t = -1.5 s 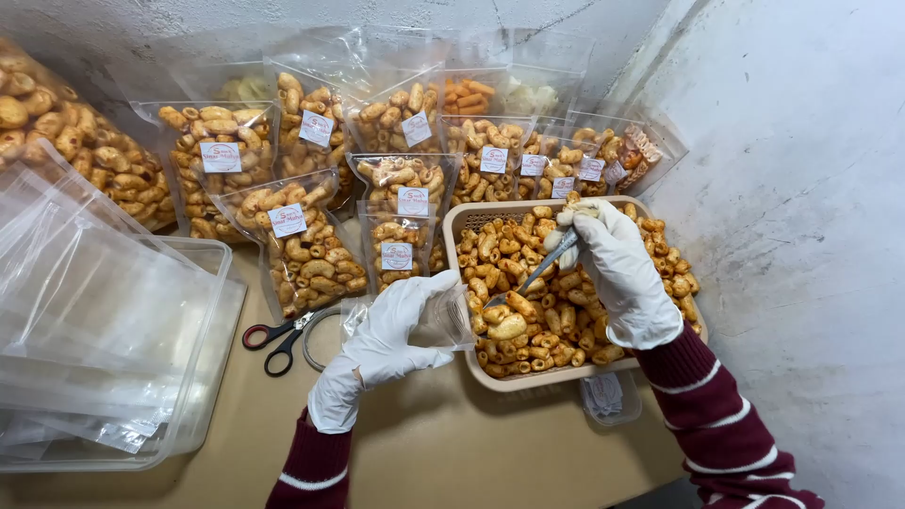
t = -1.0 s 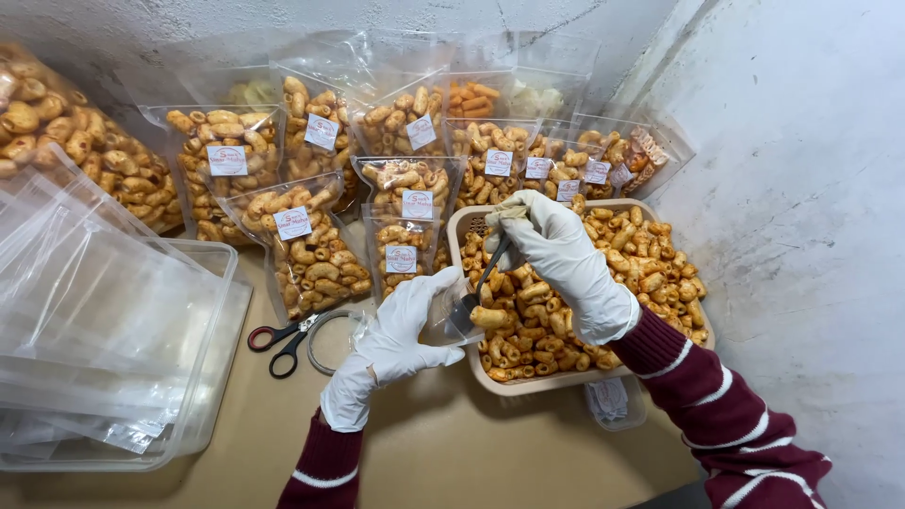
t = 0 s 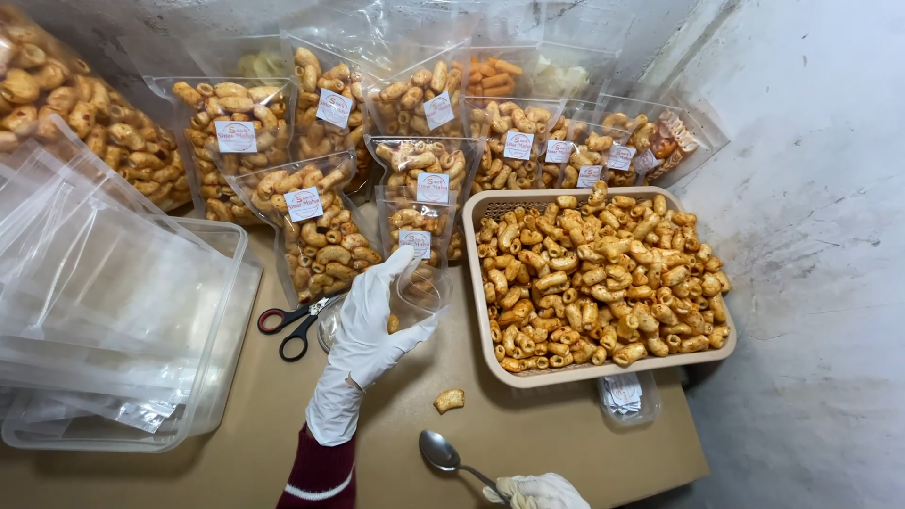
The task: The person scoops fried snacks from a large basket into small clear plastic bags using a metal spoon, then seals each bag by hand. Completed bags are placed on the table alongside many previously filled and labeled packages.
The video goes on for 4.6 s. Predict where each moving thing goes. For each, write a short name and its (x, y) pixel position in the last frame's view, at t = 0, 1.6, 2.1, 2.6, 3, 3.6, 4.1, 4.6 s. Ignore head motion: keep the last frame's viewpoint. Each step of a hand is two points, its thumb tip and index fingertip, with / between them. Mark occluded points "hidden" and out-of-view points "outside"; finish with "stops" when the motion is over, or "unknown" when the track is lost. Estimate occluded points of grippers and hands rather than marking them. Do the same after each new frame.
metal spoon: (464, 468) (502, 395) (540, 347) (568, 339) (577, 333) (587, 316) (554, 299) (569, 308)
small clear plastic bag: (402, 303) (408, 305) (416, 315) (416, 317) (428, 320) stops
left hand: (433, 321)/(405, 251) (435, 326)/(404, 255) (442, 334)/(412, 265) (444, 337)/(419, 269) (458, 337)/(431, 271) (463, 345)/(449, 274) (469, 346)/(449, 265) (461, 343)/(441, 271)
right hand: (509, 485)/(500, 466) (560, 452)/(562, 444) (561, 359)/(559, 358) (625, 363)/(625, 368) (652, 355)/(646, 358) (694, 337)/(673, 342) (642, 324)/(619, 333) (624, 311)/(606, 314)

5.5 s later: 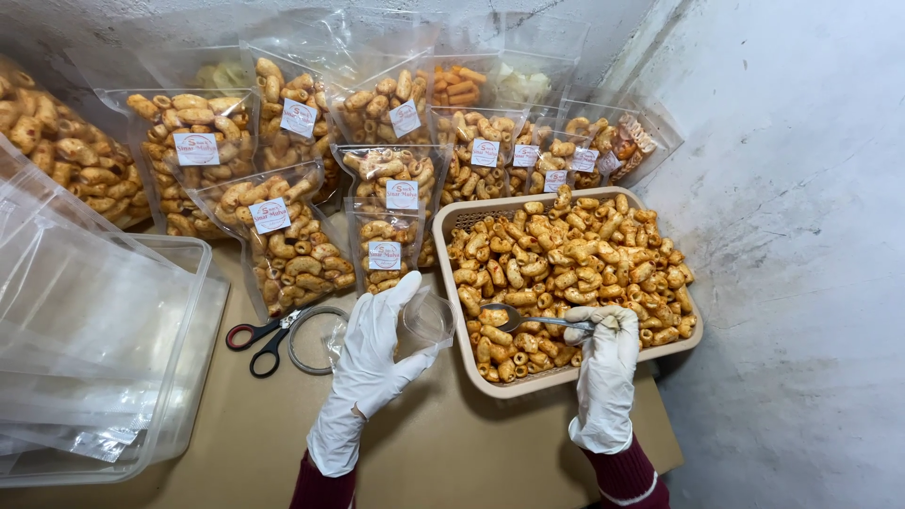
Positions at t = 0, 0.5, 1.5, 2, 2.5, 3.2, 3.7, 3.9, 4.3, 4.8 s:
metal spoon: (540, 320) (561, 301) (500, 318) (522, 310) (526, 305) (602, 273) (537, 299) (548, 298) (615, 273) (610, 261)
small clear plastic bag: (406, 327) (426, 322) (427, 329) (425, 335) (425, 335) (467, 303) (473, 296) (472, 295) (473, 284) (462, 281)
left hand: (431, 350)/(415, 278) (459, 352)/(441, 273) (467, 354)/(445, 272) (455, 367)/(440, 283) (451, 367)/(441, 283) (503, 337)/(493, 256) (501, 331)/(495, 243) (502, 330)/(495, 242) (499, 320)/(498, 228) (491, 312)/(482, 222)
right hand: (608, 317)/(597, 319) (662, 281)/(651, 292) (555, 312)/(547, 328) (577, 279)/(562, 293) (594, 278)/(577, 287) (715, 249)/(676, 267) (576, 264)/(559, 277) (592, 270)/(576, 279) (708, 241)/(701, 245) (678, 236)/(658, 249)

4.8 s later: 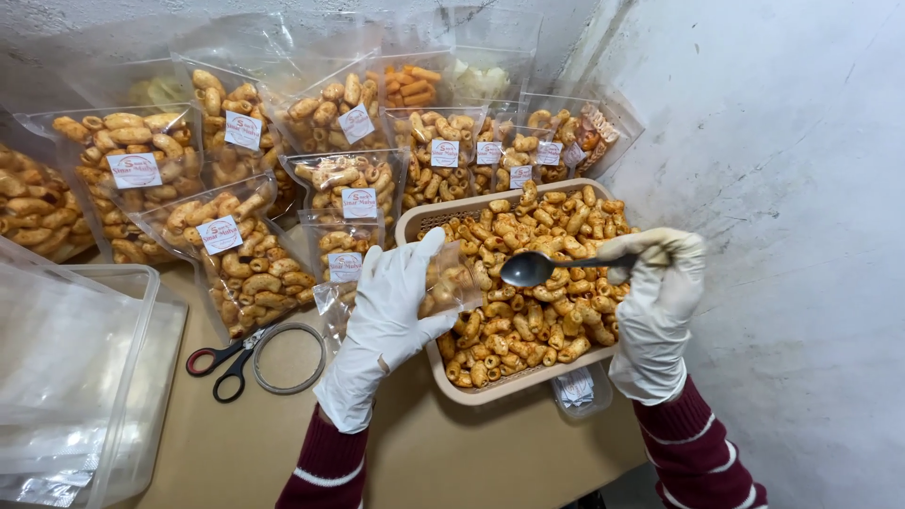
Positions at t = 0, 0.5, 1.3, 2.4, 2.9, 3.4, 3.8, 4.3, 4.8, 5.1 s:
metal spoon: (566, 264) (501, 319) (557, 265) (568, 321) (510, 334) (560, 307) (530, 263) (522, 265) (610, 267) (506, 318)
small clear plastic bag: (421, 293) (418, 304) (434, 301) (428, 297) (424, 303) (418, 307) (448, 301) (460, 292) (408, 281) (375, 290)
left hand: (455, 321)/(437, 231) (453, 333)/(432, 252) (470, 336)/(455, 245) (463, 328)/(443, 239) (458, 332)/(438, 246) (454, 334)/(439, 247) (489, 334)/(468, 237) (496, 322)/(464, 227) (457, 294)/(377, 234) (431, 296)/(333, 242)
right hand: (630, 235)/(612, 250) (538, 301)/(525, 306) (650, 237)/(641, 241) (615, 287)/(599, 293) (550, 329)/(536, 327) (645, 299)/(639, 297) (600, 222)/(591, 233) (566, 231)/(546, 258) (801, 280)/(783, 282) (532, 357)/(528, 340)

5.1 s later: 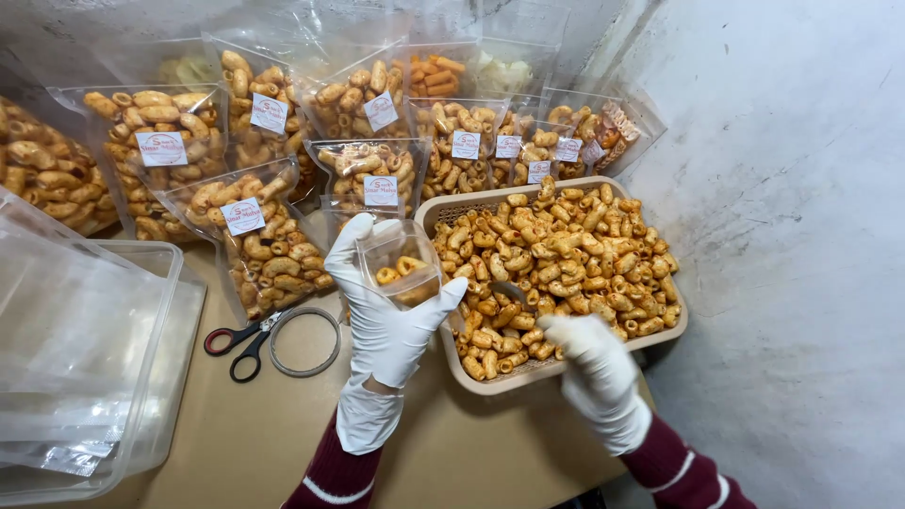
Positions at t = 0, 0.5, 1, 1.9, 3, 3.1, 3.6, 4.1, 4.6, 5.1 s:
metal spoon: (530, 307) (503, 394) stops
small clear plastic bag: (404, 273) (389, 285) (405, 290) (474, 281) (467, 280) (460, 283) (449, 296) (460, 318) (423, 296) (386, 257)
left hand: (460, 281)/(365, 223) (428, 266)/(326, 228) (411, 264)/(334, 242) (426, 276)/(425, 246) (489, 312)/(466, 248) (484, 308)/(460, 236) (454, 262)/(464, 256) (463, 260)/(467, 246) (393, 220)/(392, 210) (289, 231)/(311, 196)
right hand: (553, 346)/(552, 329) (526, 400)/(538, 340) (497, 350)/(472, 354) (500, 263)/(504, 263) (502, 239)/(505, 246) (496, 244)/(499, 253) (468, 256)/(472, 245) (463, 276)/(467, 265) (470, 260)/(492, 222) (481, 309)/(472, 295)

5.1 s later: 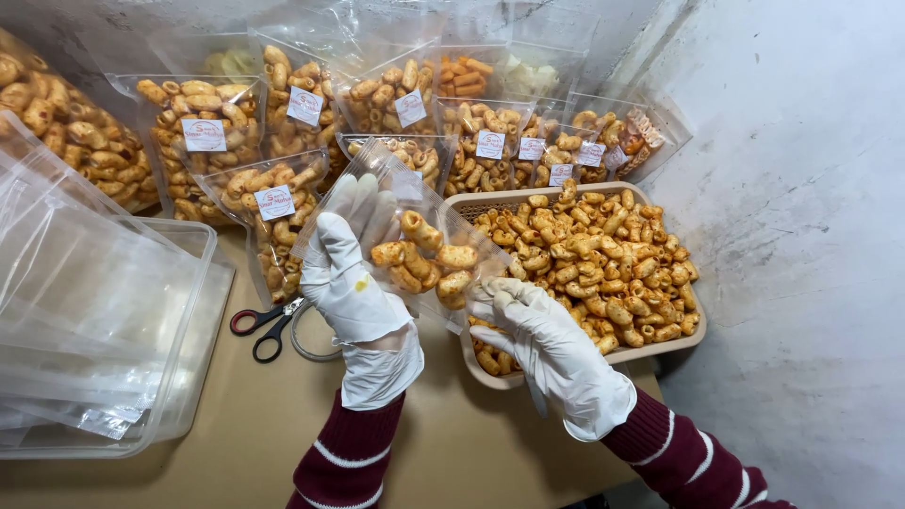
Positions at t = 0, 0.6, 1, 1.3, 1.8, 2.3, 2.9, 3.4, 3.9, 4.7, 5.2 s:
metal spoon: (529, 375) (529, 375) (529, 375) (529, 375) (529, 375) (529, 375) (529, 375) (550, 295) (536, 259) (521, 283) (523, 297)
small clear plastic bag: (413, 246) (430, 239) (434, 242) (416, 267) (472, 306) (488, 293) (436, 306) (437, 294) (424, 307) (431, 315) (425, 319)
left hand: (325, 214)/(347, 184) (357, 207)/(380, 177) (379, 204)/(414, 178) (372, 212)/(401, 193) (481, 249)/(509, 231) (489, 309)/(491, 205) (466, 328)/(451, 220) (468, 320)/(429, 219) (465, 317)/(413, 234) (476, 341)/(426, 248) (476, 351)/(433, 268)
right hand: (502, 303)/(492, 290) (508, 303)/(491, 272) (491, 301)/(470, 275) (516, 326)/(508, 293) (510, 267)/(514, 268) (501, 264)/(505, 268) (565, 415)/(528, 338) (571, 295)/(565, 283) (576, 255)/(570, 254) (557, 282)/(550, 278) (567, 278)/(558, 277)

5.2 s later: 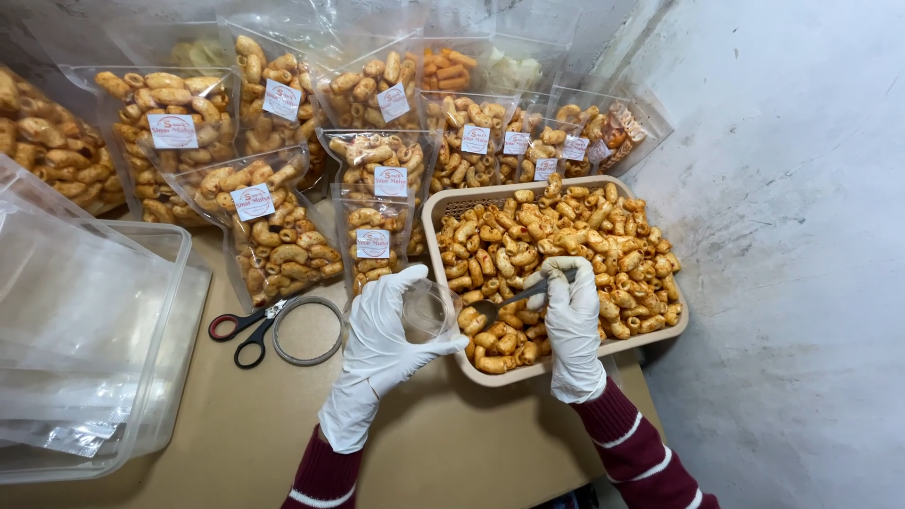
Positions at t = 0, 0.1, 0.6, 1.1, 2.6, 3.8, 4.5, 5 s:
metal spoon: (519, 296) (519, 296) (570, 277) (523, 294) (537, 295) (529, 281) (543, 249) (522, 281)
left hand: (467, 348)/(421, 265) (466, 351)/(424, 266) (471, 343)/(430, 260) (490, 346)/(445, 258) (477, 350)/(434, 265) stops
right hand: (556, 272)/(547, 270) (552, 268)/(545, 267) (623, 248)/(629, 243) (554, 268)/(549, 263) (567, 279)/(562, 275) (568, 237)/(571, 233) (574, 229)/(564, 229) (544, 250)/(533, 249)

